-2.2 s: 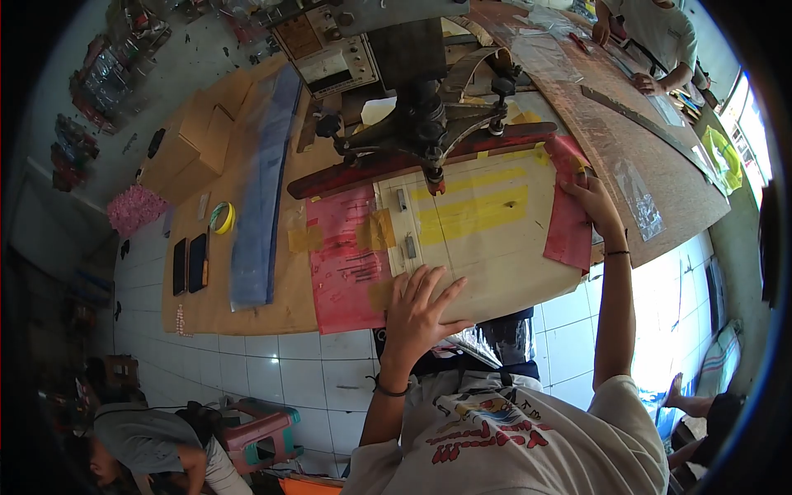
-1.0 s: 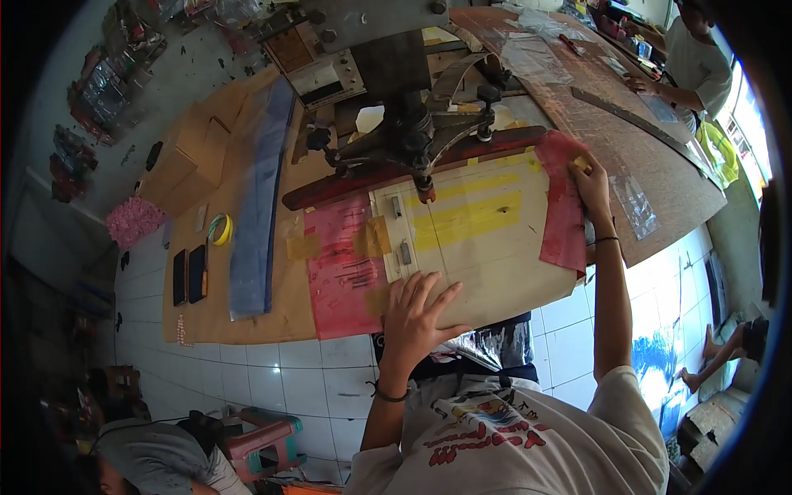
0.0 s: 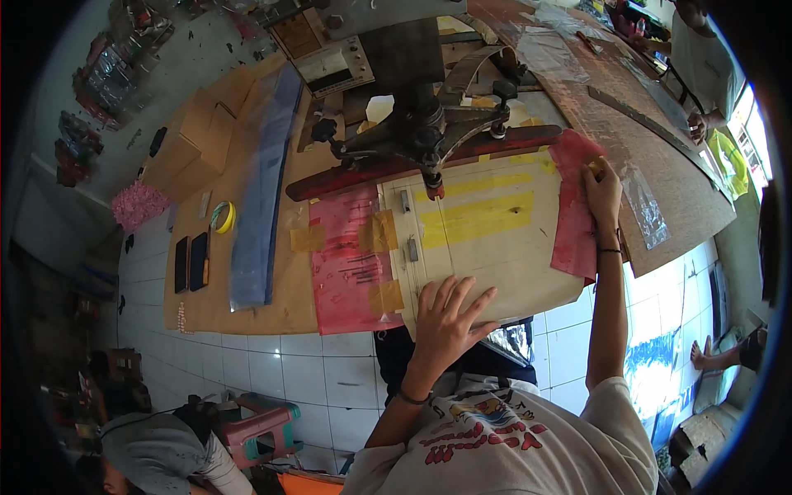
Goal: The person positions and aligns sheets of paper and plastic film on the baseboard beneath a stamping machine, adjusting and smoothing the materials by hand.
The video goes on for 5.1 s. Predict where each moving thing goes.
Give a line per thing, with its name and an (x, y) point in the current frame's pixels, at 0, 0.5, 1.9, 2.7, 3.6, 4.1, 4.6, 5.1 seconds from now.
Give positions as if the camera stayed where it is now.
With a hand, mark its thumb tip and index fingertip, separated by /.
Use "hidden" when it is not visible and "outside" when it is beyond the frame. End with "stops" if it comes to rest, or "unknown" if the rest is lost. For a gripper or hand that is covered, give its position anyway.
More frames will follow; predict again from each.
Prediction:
left hand: (495, 324)/(493, 291) (496, 324)/(495, 291) (495, 323)/(487, 311) (500, 329)/(475, 326) (503, 333)/(476, 328) (497, 329)/(473, 324) stops
right hand: (585, 166)/(594, 157) (584, 167)/(593, 158) (586, 171)/(595, 161) (592, 159)/(604, 144) (587, 162)/(598, 160) stops

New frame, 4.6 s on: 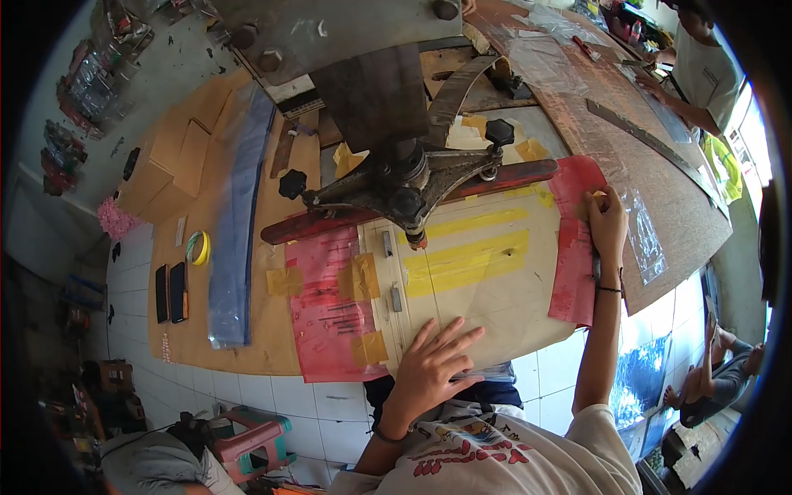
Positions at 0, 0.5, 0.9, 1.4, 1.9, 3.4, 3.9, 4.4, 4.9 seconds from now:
yellow tape roll: (198, 247) (198, 247) (198, 247) (198, 247) (198, 247) (571, 74) (524, 43) (527, 40) hidden
left hand: (481, 377)/(458, 373) (481, 377)/(458, 372) (482, 377)/(459, 372) (485, 378)/(464, 372) (483, 379)/(473, 367) stops
right hand: (588, 194)/(599, 191) (589, 194)/(599, 191) (589, 194)/(600, 190) (593, 194)/(604, 189) (258, 335)/(251, 328) (565, 71)/(570, 78) (542, 49)/(534, 40) (580, 149)/(579, 143) (587, 201)/(605, 178)

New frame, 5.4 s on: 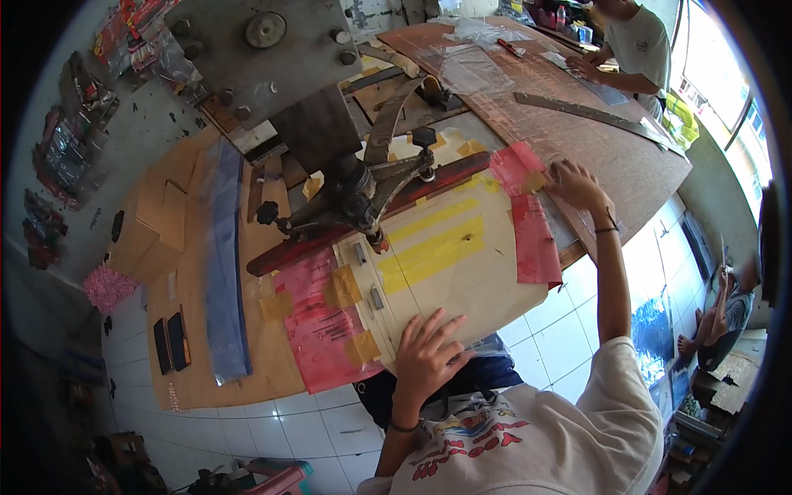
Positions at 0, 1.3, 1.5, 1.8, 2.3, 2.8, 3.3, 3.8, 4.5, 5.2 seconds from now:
red plastic sheet with tape tab: (530, 213) (544, 212) (549, 213) (546, 215) (549, 215) (549, 213) (547, 214) (548, 211) (545, 213) hidden
left hand: (472, 352)/(453, 353) (472, 353)/(453, 355) (472, 352)/(453, 354) (471, 348)/(453, 349) (472, 346)/(453, 348) (473, 345)/(453, 347) (428, 371)/(396, 373) (406, 366)/(377, 368) (373, 335)/(348, 345) (375, 336)/(349, 346)
right hand: (545, 180)/(555, 162) (530, 228)/(530, 205) (559, 192)/(564, 178) (532, 194)/(545, 165) (524, 173)/(535, 155) (521, 172)/(529, 154) (520, 169)/(525, 152) (518, 164)/(521, 144) (519, 165)/(521, 145) unknown

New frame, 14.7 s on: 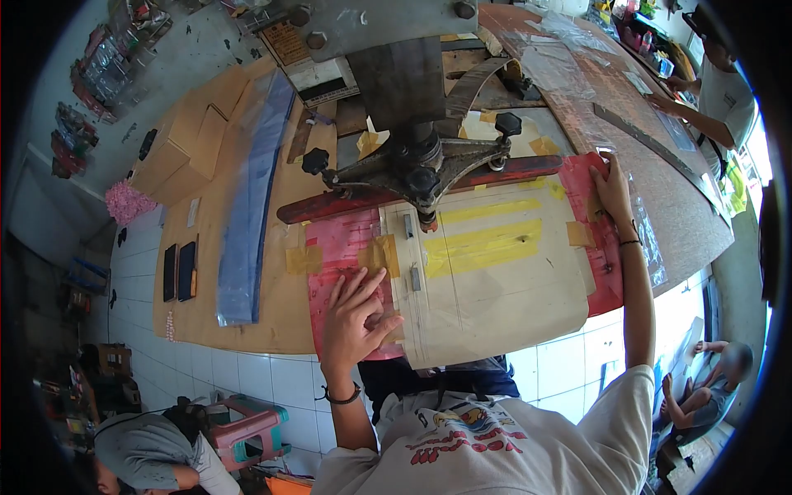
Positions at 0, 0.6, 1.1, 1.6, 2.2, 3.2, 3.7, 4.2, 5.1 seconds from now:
clear plastic film piece: hidden hidden (475, 343) (472, 331) (458, 312) (455, 302) (453, 301) stops
left hand: (403, 319)/(371, 324) (399, 326)/(375, 325) (464, 375)/(464, 370) (468, 368)/(461, 353) (459, 307)/(449, 268) (460, 347)/(455, 335) (463, 345)/(454, 330) (410, 361)/(405, 322) (442, 306)/(430, 270)
right hand: (593, 167)/(600, 152) (594, 400)/(593, 359) (493, 310)/(464, 300) (491, 296)/(491, 255) (483, 291)/(486, 249) (447, 283)/(447, 247) unknown

